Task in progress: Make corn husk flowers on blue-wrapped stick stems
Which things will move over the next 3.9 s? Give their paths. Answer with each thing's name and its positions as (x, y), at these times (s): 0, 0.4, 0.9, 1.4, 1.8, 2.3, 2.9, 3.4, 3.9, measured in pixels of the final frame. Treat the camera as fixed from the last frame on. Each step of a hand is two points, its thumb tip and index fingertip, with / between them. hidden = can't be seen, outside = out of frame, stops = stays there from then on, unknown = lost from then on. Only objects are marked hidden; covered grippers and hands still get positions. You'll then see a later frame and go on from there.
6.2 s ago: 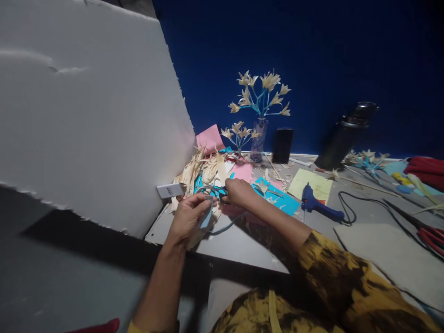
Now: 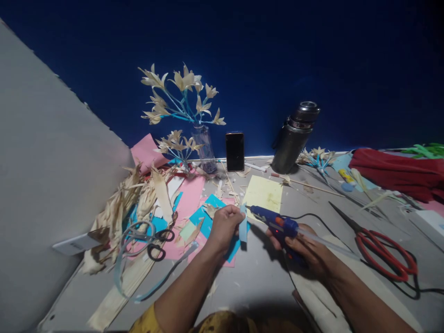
short light blue ribbon piece: (243, 225) (244, 225) (242, 224) (243, 224) (242, 222) (252, 239) (264, 245) (256, 249) (242, 250)
blue hot glue gun: (279, 225) (276, 226) (275, 221) (273, 223) (272, 210) (273, 240) stops
corn husk flower on a stick: (210, 211) (210, 211) (210, 211) (210, 211) (210, 211) (210, 211) (211, 212) (210, 208) (210, 220)
left hand: (247, 214)/(239, 218) (246, 215)/(240, 219) (246, 214)/(239, 218) (246, 214)/(239, 218) (248, 213)/(239, 218) (254, 229)/(244, 232) (211, 225)/(208, 233) (216, 227)/(210, 232) (218, 256)/(210, 248)
right hand: (280, 236)/(268, 237) (276, 236)/(267, 238) (274, 232)/(268, 237) (274, 234)/(272, 241) (275, 225)/(270, 223) (267, 231)/(266, 226) (264, 242)/(265, 244) (256, 245)/(257, 247) (242, 252)/(243, 251)

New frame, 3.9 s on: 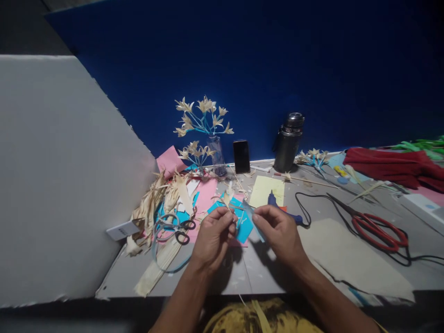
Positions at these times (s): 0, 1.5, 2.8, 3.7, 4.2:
short light blue ribbon piece: (253, 216) (245, 231) (245, 239) (240, 228) (240, 226)
corn husk flower on a stick: (227, 201) (227, 205) (233, 210) stops
left hand: (236, 213)/(229, 216) (236, 217)/(231, 221) (244, 235)/(242, 227) (245, 234)/(239, 232) (246, 234)/(239, 233)
right hand: (253, 215)/(253, 219) (242, 221)/(242, 223) (241, 227)/(242, 230) (239, 223)/(241, 224) (240, 221)/(242, 224)

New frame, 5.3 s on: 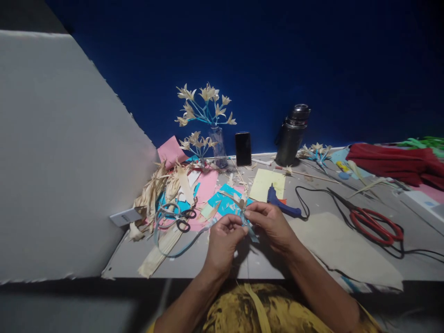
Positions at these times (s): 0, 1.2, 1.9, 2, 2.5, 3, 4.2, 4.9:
short light blue ribbon piece: (248, 227) (251, 235) (239, 218) (238, 218) (238, 216) (242, 223) (245, 226) (248, 228)
corn husk flower on a stick: (241, 203) (243, 204) (236, 201) (235, 201) (228, 200) (231, 199) stops
left hand: (248, 228)/(241, 226) (246, 213)/(242, 217) (240, 209)/(238, 212) (238, 209)/(236, 213) (238, 205)/(234, 211) (242, 206)/(236, 207) (245, 207)/(240, 207) (245, 208)/(245, 208)
right hand: (244, 213)/(246, 215) (247, 214)/(248, 218) (247, 211)/(245, 222) (245, 209)/(245, 221) (243, 212)/(241, 215) (243, 215)/(243, 222) (244, 216)/(245, 222) (248, 217)/(249, 225)

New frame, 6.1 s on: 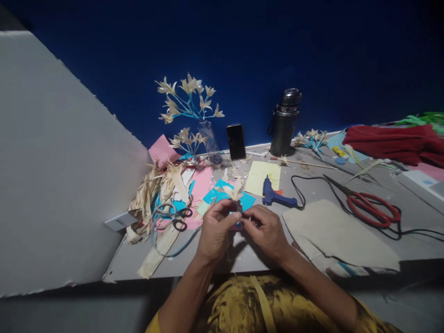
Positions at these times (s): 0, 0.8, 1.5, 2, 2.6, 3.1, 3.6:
short light blue ribbon piece: (239, 223) (238, 217) (238, 218) (245, 224) (250, 223) (250, 230) (254, 217)
corn husk flower on a stick: (234, 194) (233, 190) (241, 195) (254, 197) (263, 198) stops
left hand: (241, 214)/(234, 204) (238, 207)/(236, 211) (239, 210)/(240, 215) (251, 216)/(248, 222) (255, 222)/(252, 226) (259, 223)/(254, 230) (256, 220)/(252, 225)
right hand: (243, 217)/(242, 223) (239, 221)/(241, 226) (237, 223)/(242, 228) (249, 208)/(249, 212) (253, 206)/(260, 212) (258, 211)/(252, 212) (256, 206)/(265, 214)

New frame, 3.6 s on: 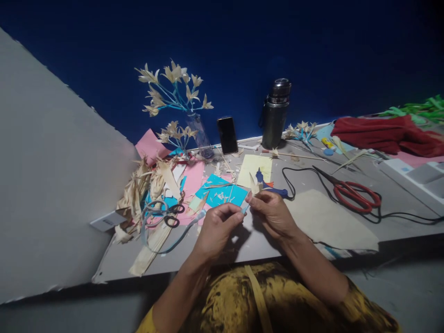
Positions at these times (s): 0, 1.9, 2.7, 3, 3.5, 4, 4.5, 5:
short light blue ribbon piece: (245, 210) (239, 179) (238, 174) (238, 174) (239, 174) (240, 184) (255, 187) (258, 190)
blue hot glue gun: (264, 185) hidden (267, 176) (267, 176) (270, 174) (263, 184) (257, 184) (257, 184)
corn husk flower on a stick: (255, 188) (248, 164) (245, 159) (245, 160) (246, 159) (243, 157) (266, 167) (273, 169)
left hand: (247, 213)/(243, 217) (244, 179)/(240, 184) (239, 176)/(240, 180) (239, 176)/(240, 181) (240, 176)/(241, 181) (243, 175)/(242, 183) (258, 186)/(256, 195) (258, 189)/(258, 198)

